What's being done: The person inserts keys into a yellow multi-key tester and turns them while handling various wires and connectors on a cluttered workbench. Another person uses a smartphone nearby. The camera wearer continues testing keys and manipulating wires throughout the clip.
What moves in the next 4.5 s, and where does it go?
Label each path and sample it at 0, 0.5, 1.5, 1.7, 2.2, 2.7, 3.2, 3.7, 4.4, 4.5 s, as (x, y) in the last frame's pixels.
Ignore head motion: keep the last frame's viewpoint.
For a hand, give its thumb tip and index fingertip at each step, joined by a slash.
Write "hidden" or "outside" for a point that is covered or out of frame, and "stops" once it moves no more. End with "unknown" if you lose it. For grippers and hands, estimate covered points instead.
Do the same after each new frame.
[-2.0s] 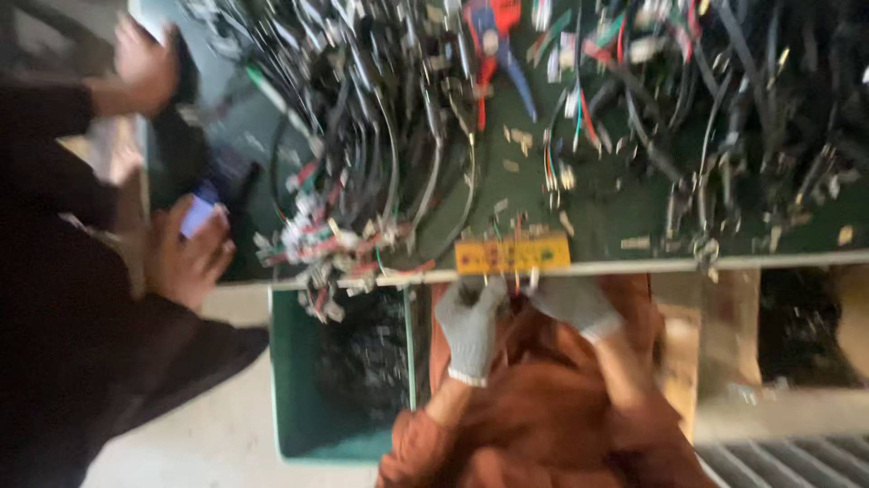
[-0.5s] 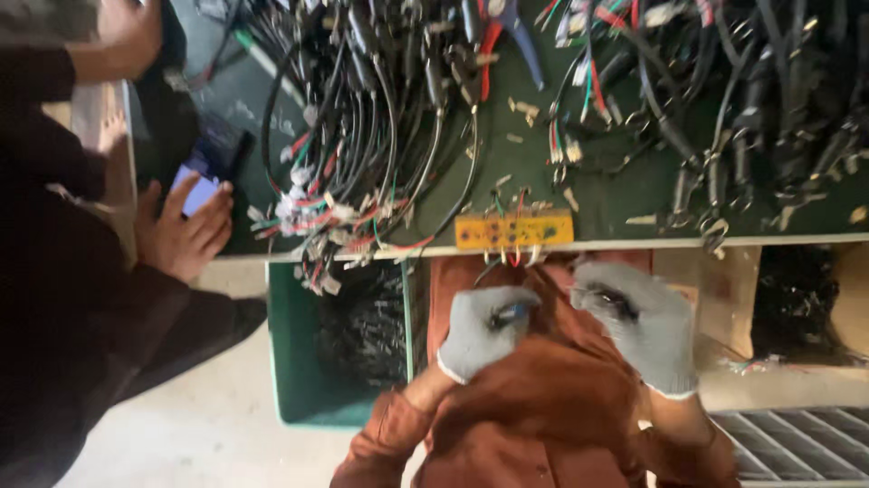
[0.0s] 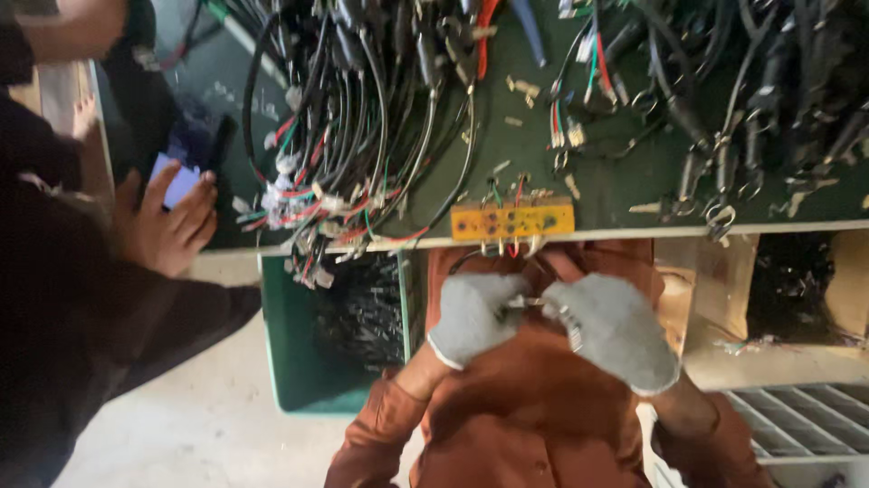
black key switch with cable and keys: (690, 125) (690, 125) (690, 125) (683, 105) (704, 112) (618, 205) (543, 285) (542, 286) (529, 278) (528, 279)
left hand: (518, 311)/(528, 296) (525, 313)/(533, 274) (453, 259)/(449, 229) (502, 309)/(512, 278) (540, 340)/(553, 314) (550, 339)/(565, 303) (537, 304)/(547, 291) (532, 284)/(535, 269) (521, 275)/(522, 266) (519, 273)/(517, 269)
right hand: (552, 314)/(552, 301) (540, 310)/(547, 327) (735, 103)/(744, 83) (675, 96)/(700, 87) (764, 80)/(775, 71) (717, 162)/(735, 137) (522, 285)/(518, 261) (566, 283)/(560, 270) (567, 274)/(557, 274) (564, 270)/(558, 267)

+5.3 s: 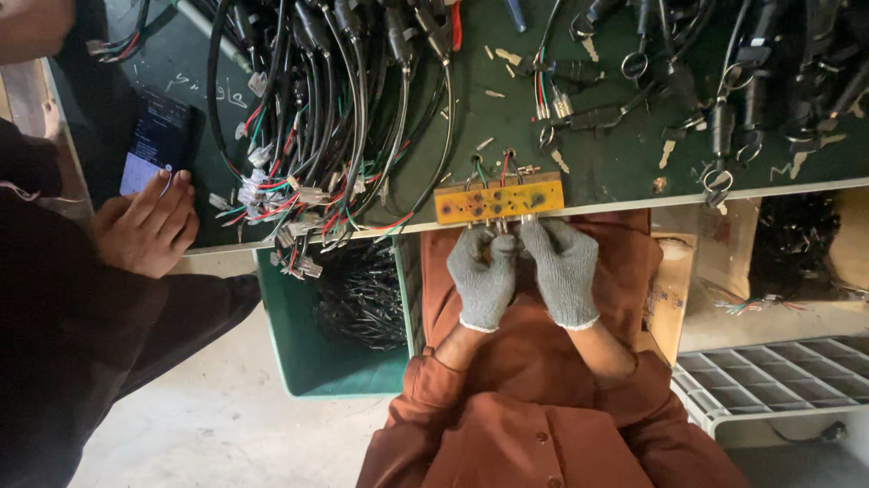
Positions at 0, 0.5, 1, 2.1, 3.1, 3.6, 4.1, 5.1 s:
black key switch with cable and keys: (516, 249) (511, 243) (501, 260) (495, 261) (479, 259) (485, 263) (483, 265) (519, 254)
left hand: (508, 233)/(499, 241) (503, 231)/(497, 236) (490, 240)/(474, 257) (489, 241)/(480, 251) (476, 237)/(472, 243) (478, 239)/(472, 243) (476, 239)/(469, 248) (485, 239)/(486, 244)
right hand: (528, 225)/(525, 231) (516, 242)/(526, 230) (511, 242)/(511, 246) (506, 234)/(505, 235) (493, 240)/(494, 246) (494, 241)/(496, 241) (493, 241)/(495, 240) (513, 243)/(517, 219)

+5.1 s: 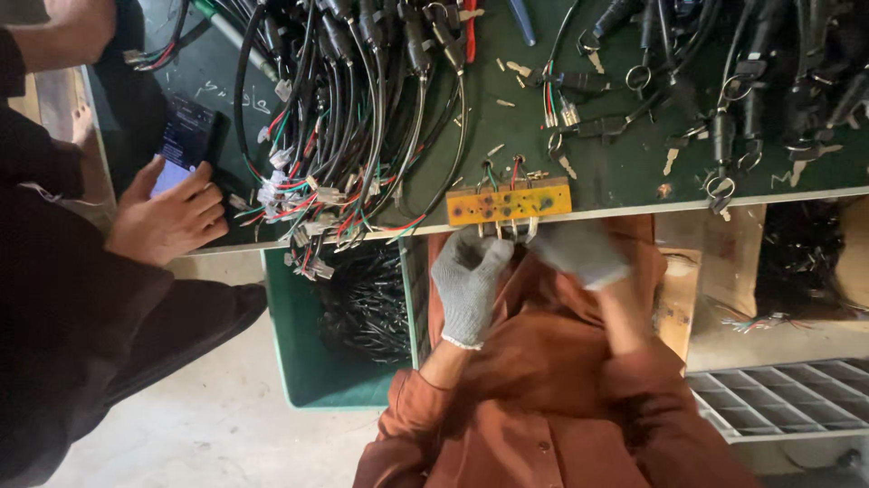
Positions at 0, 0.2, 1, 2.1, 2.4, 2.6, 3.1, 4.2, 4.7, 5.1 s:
black key switch with cable and keys: (527, 255) (616, 260) (498, 308) (511, 293) (521, 294) (525, 294) (573, 363) hidden hidden hidden
left hand: (495, 237)/(495, 243) (497, 236)/(494, 245) (508, 307)/(504, 303) (521, 291)/(525, 285) (532, 291)/(524, 287) (536, 292)/(521, 286) (480, 263)/(473, 235) (529, 255)/(525, 244) (512, 242)/(512, 245) (518, 236)/(513, 243)
right hand: (521, 245)/(525, 222) (624, 265)/(624, 249) (569, 316)/(562, 312) (549, 277)/(550, 269) (540, 290)/(539, 280) (534, 290)/(540, 299) (634, 287)/(627, 258) (547, 262)/(540, 240) (540, 251)/(536, 246) (537, 234)/(541, 238)

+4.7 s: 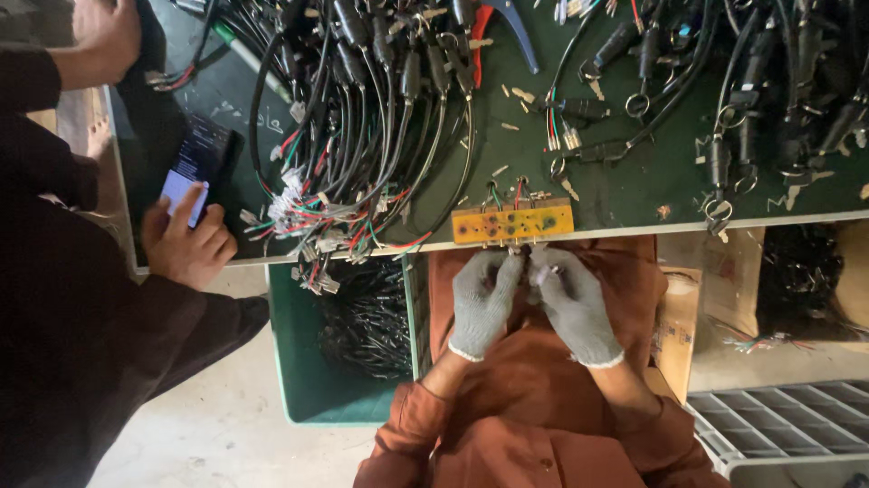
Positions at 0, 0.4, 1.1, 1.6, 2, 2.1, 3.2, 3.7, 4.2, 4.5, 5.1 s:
black key switch with cable and keys: (527, 274) (529, 277) (520, 275) (522, 280) (526, 278) (526, 278) (509, 283) (509, 289) (588, 270) (641, 290) (551, 338)
left hand: (516, 263)/(516, 266) (522, 257)/(517, 264) (508, 252)/(504, 257) (514, 263)/(496, 259) (545, 288)/(528, 280) (546, 288)/(530, 276) (491, 257)/(487, 263) (498, 258)/(491, 263) (509, 258)/(494, 260) (508, 258)/(492, 263) (531, 299)/(511, 282)
right hand: (544, 272)/(539, 267) (541, 255)/(545, 259) (538, 259)/(534, 268) (540, 254)/(538, 264) (542, 254)/(538, 268) (545, 251)/(538, 265) (521, 261)/(519, 266) (521, 263)/(518, 262) (589, 272)/(589, 257) (629, 309)/(633, 277) (565, 350)/(569, 352)

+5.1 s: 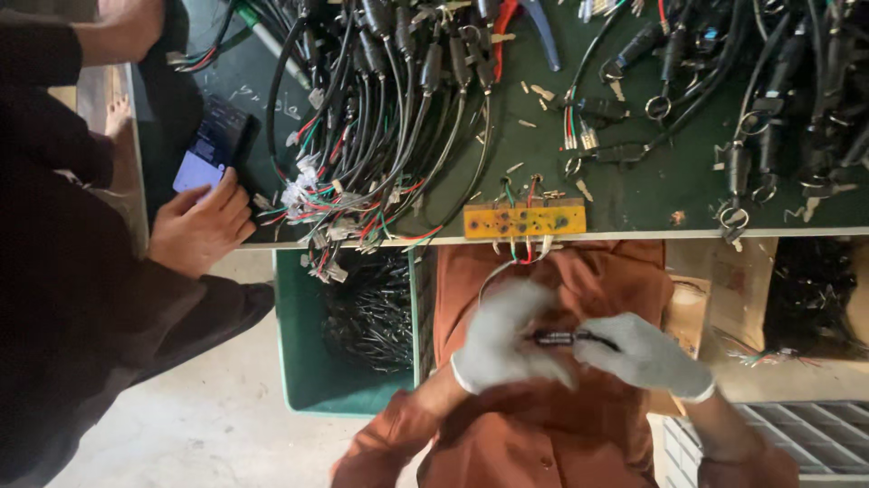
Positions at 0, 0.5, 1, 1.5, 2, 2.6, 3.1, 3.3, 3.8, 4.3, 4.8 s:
black key switch with cable and keys: (554, 338) (527, 312) (532, 310) (614, 348) hidden hidden hidden hidden hidden hidden hidden
black key switch with cable and keys: (619, 153) (619, 153) (619, 153) (619, 153) (692, 202) (557, 289) (539, 284) (538, 280) (536, 278) (533, 278) (522, 288)
left hand: (537, 297)/(518, 279) (534, 309)/(532, 307) (535, 315)/(529, 306) (539, 349)/(563, 325) (475, 248)/(472, 205) (541, 279)/(544, 273) (533, 257)/(525, 272) (532, 254)/(529, 261) (533, 259)/(524, 254) (511, 263)/(513, 262) (521, 259)/(512, 265)
right hand: (567, 350)/(572, 352) (602, 308)/(595, 295) (570, 325)/(568, 310) (616, 330)/(613, 319) (702, 186)/(703, 185) (562, 288)/(558, 267) (549, 256)/(554, 263) (548, 250)/(553, 256) (554, 248)/(548, 251) (551, 249)/(548, 247) (535, 259)/(537, 258)

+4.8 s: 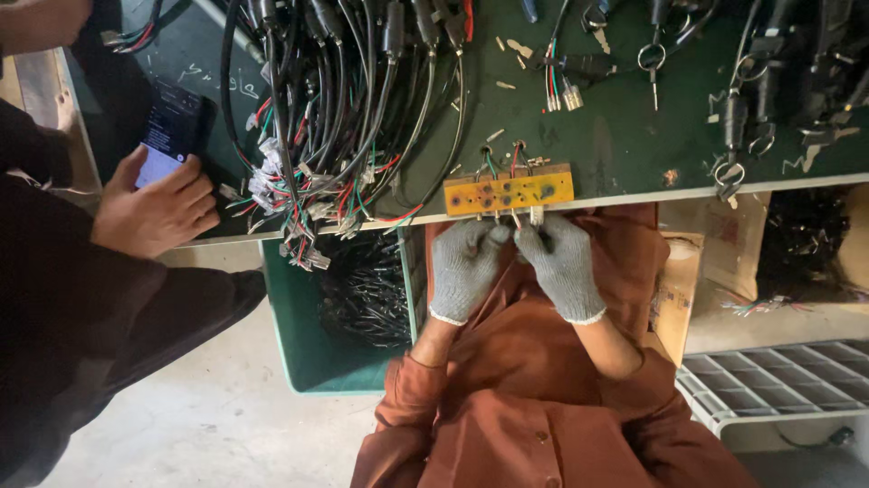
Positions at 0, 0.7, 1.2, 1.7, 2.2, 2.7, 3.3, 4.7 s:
black key switch with cable and keys: (511, 260) (509, 260) (510, 260) (508, 261) (505, 261) (523, 265) (506, 261) (647, 249)
left hand: (507, 231)/(498, 237) (501, 232)/(498, 236) (501, 225)/(497, 232) (501, 227)/(497, 229) (502, 237)/(489, 227) (524, 275)/(525, 246) (482, 232)/(478, 233) (501, 231)/(488, 226)
right hand: (522, 229)/(524, 228) (519, 231)/(520, 230) (518, 229)/(519, 228) (517, 229)/(522, 225) (513, 224)/(523, 228) (520, 228)/(520, 229) (521, 226)/(522, 228) (630, 261)/(632, 252)

